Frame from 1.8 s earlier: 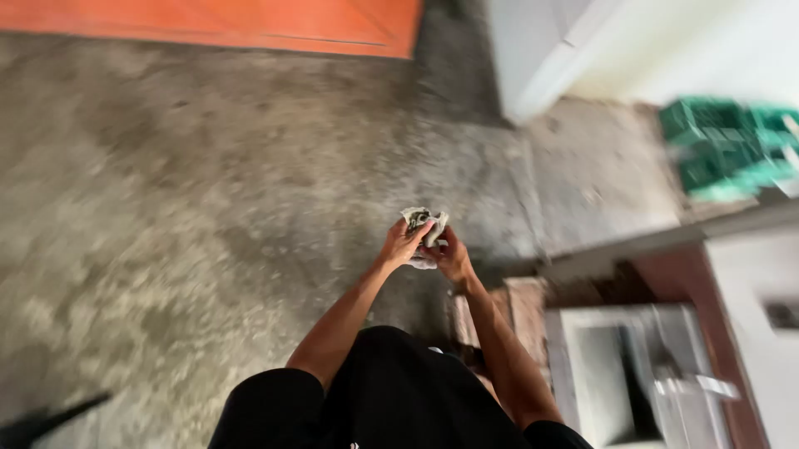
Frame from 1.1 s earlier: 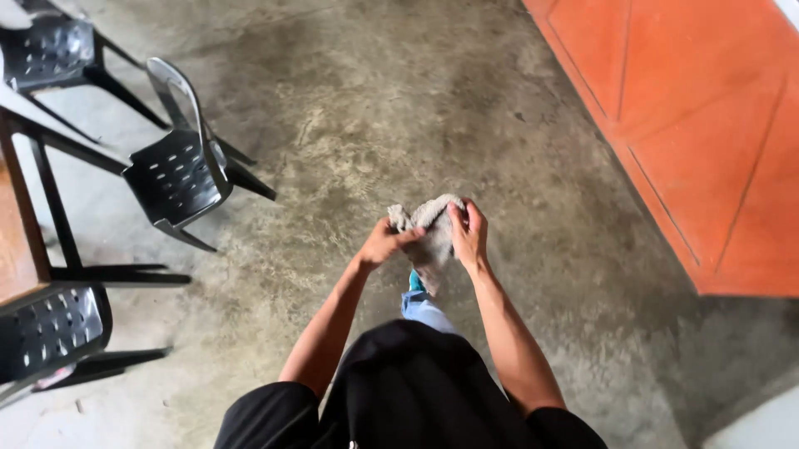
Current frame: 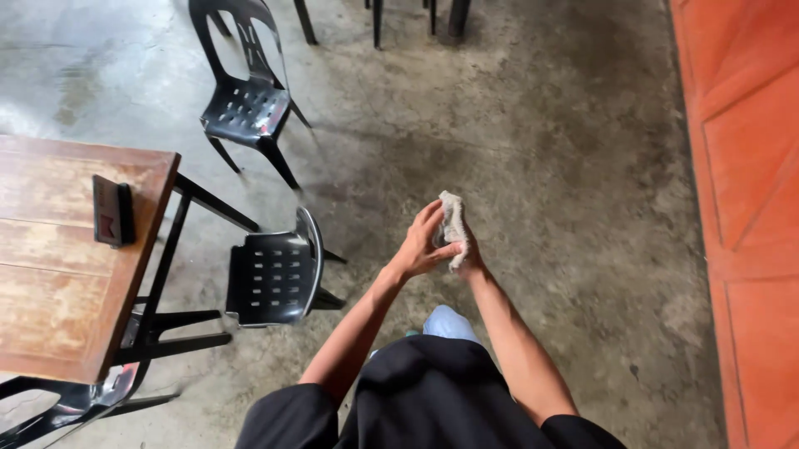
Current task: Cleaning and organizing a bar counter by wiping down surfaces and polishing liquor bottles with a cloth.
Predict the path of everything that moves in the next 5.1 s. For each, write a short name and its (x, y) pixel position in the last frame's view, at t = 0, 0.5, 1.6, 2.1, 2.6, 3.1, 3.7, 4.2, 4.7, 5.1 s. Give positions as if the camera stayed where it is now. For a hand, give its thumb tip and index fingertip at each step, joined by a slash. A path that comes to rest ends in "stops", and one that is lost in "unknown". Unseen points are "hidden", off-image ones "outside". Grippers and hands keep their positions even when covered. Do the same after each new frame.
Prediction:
grey-beige cleaning cloth: (453, 229) (408, 50) outside outside outside outside outside outside outside outside
left hand: (462, 250)/(449, 207) (398, 46)/(401, 34) outside outside outside outside outside outside outside outside
right hand: (458, 214)/(442, 201) (404, 39)/(405, 31) outside outside outside outside outside outside outside outside

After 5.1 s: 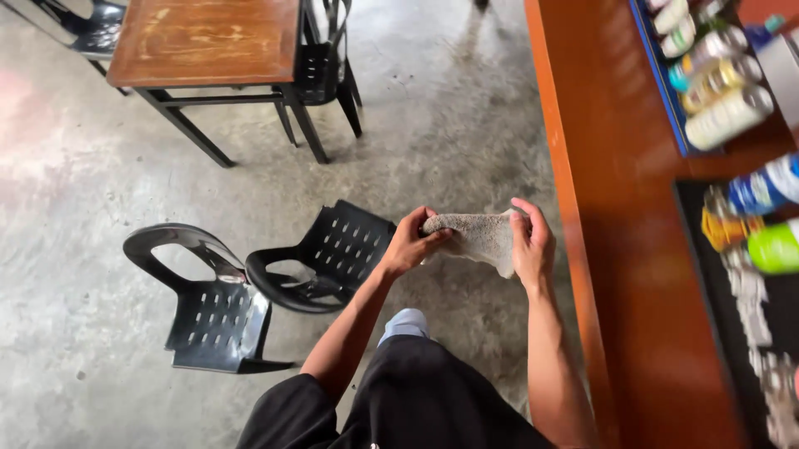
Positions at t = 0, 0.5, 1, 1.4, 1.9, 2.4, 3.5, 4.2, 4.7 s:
grey-beige cleaning cloth: (476, 238) (493, 31) outside outside outside outside outside outside outside
left hand: (449, 231)/(439, 227) (466, 32)/(459, 28) outside outside outside outside outside outside outside
right hand: (515, 214)/(516, 202) outside outside outside outside outside outside outside outside

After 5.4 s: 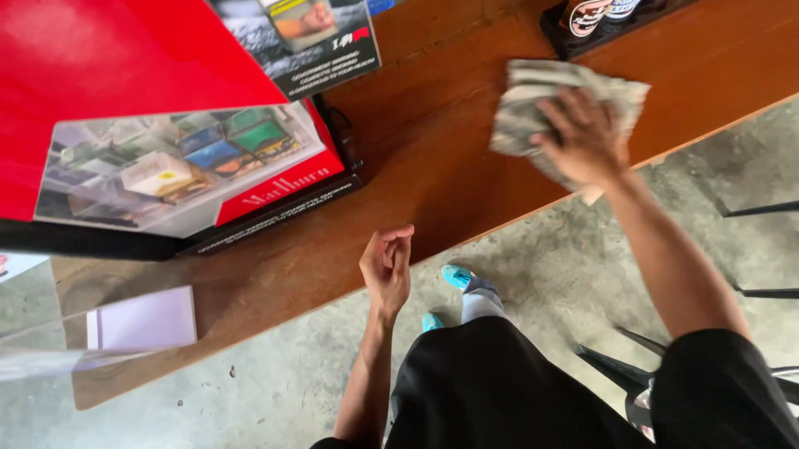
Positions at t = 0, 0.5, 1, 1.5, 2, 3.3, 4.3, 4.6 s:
grey-beige cleaning cloth: (564, 118) (490, 157) (520, 154) (791, 15) (727, 51) (350, 250) (170, 402) (78, 304)
purple promotional table tent sign: (106, 334) (106, 334) (106, 334) (106, 334) (106, 334) (106, 334) (133, 322) (165, 359)
left hand: (402, 239)/(406, 234) (375, 311)/(378, 306) (425, 262)/(432, 250) (515, 192)/(520, 182) (504, 207)/(515, 201) (87, 353)/outside outside outside
right hand: (535, 133)/(543, 99) (438, 192)/(456, 147) (497, 177)/(502, 138) (762, 16)/outside (671, 66)/(702, 31) (375, 298)/(342, 275) (197, 432)/(160, 418) (66, 346)/(43, 300)

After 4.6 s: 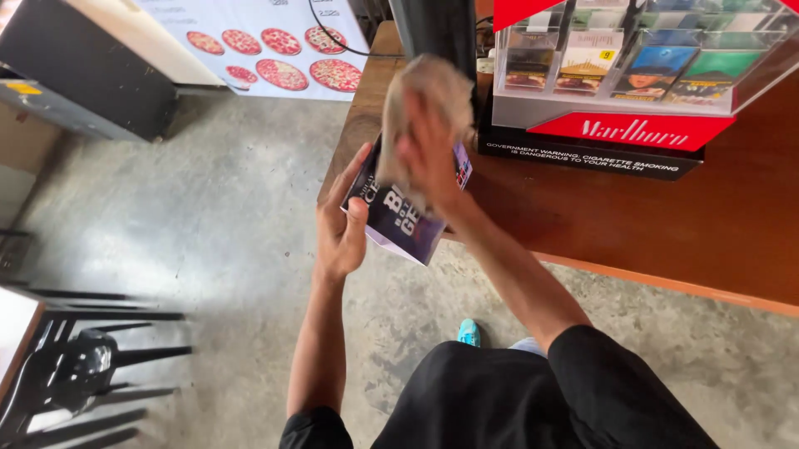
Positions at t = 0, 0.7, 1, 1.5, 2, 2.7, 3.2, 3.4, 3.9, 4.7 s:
grey-beige cleaning cloth: (427, 118) (446, 161) (438, 159) (438, 230) (459, 198) (423, 176) (384, 124) (380, 151) (374, 177) (474, 202)
purple promotional table tent sign: (406, 206) (400, 165) (398, 154) (403, 172) (381, 184) (366, 164) (321, 166) (304, 172) (315, 231) (365, 256)
left hand: (360, 198)/(364, 149) (352, 195)/(358, 146) (353, 196)/(360, 149) (330, 173)/(347, 146) (321, 121)/(342, 105) (343, 183)/(345, 100) (255, 186)/(259, 112) (224, 197)/(225, 139) (266, 251)/(272, 237) (302, 275)/(300, 252)
right hand: (400, 143)/(408, 101) (432, 180)/(454, 144) (393, 197)/(418, 154) (391, 262)/(416, 222) (416, 233)/(443, 196) (407, 171)/(395, 161) (348, 147)/(361, 153) (352, 170)/(362, 146) (370, 205)/(362, 191) (483, 243)/(453, 204)

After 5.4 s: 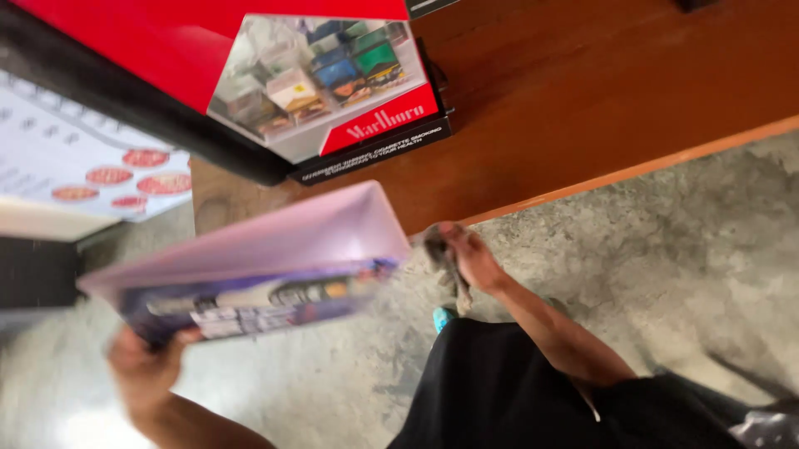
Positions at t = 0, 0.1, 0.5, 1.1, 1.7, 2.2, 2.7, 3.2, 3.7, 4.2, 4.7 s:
grey-beige cleaning cloth: (444, 259) (474, 251) (506, 229) (471, 172) (341, 199) (526, 139) (371, 86) outside outside outside outside
purple promotional table tent sign: (256, 277) (246, 269) (307, 241) (188, 260) (166, 309) (183, 250) (188, 207) stops
left hand: (197, 326)/(178, 314) (176, 317)/(148, 301) (247, 243)/(240, 210) (120, 279)/(105, 255) (89, 348)/(70, 339) (110, 269)/(93, 251) (119, 200)/(104, 175) (12, 73)/outside outside outside (180, 40)/outside
right hand: (452, 228)/(435, 234) (483, 216)/(461, 226) (534, 201)/(513, 198) (416, 215)/(443, 177) (330, 234)/(350, 222) (516, 135)/(526, 144) (366, 131)/(340, 94) outside outside (128, 16)/outside (290, 24)/outside

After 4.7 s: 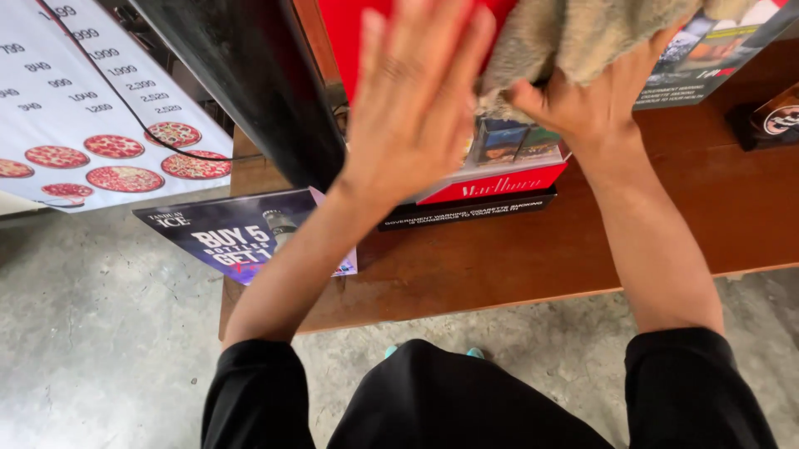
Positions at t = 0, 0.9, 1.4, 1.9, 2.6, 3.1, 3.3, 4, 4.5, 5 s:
grey-beige cleaning cloth: (581, 44) (534, 124) (529, 161) (388, 221) (572, 193) (446, 201) (494, 196) (560, 142) (548, 150) (529, 102)
left hand: (453, 84)/(461, 13) (542, 182)/(544, 140) (519, 217)/(515, 176) (442, 254)/(394, 217) (538, 254)/(536, 205) (474, 244)/(451, 206) (478, 245)/(466, 210) (506, 246)/(501, 217) (529, 232)/(521, 209) (608, 218)/(605, 195)
right hand: (505, 87)/outside (508, 152)/(509, 135) (491, 175)/(495, 156) (394, 245)/(380, 231) (544, 206)/(541, 188) (458, 220)/(446, 210) (482, 220)/(477, 202) (554, 163)/(533, 184) (541, 180)/(524, 187) (540, 143)/(518, 170)

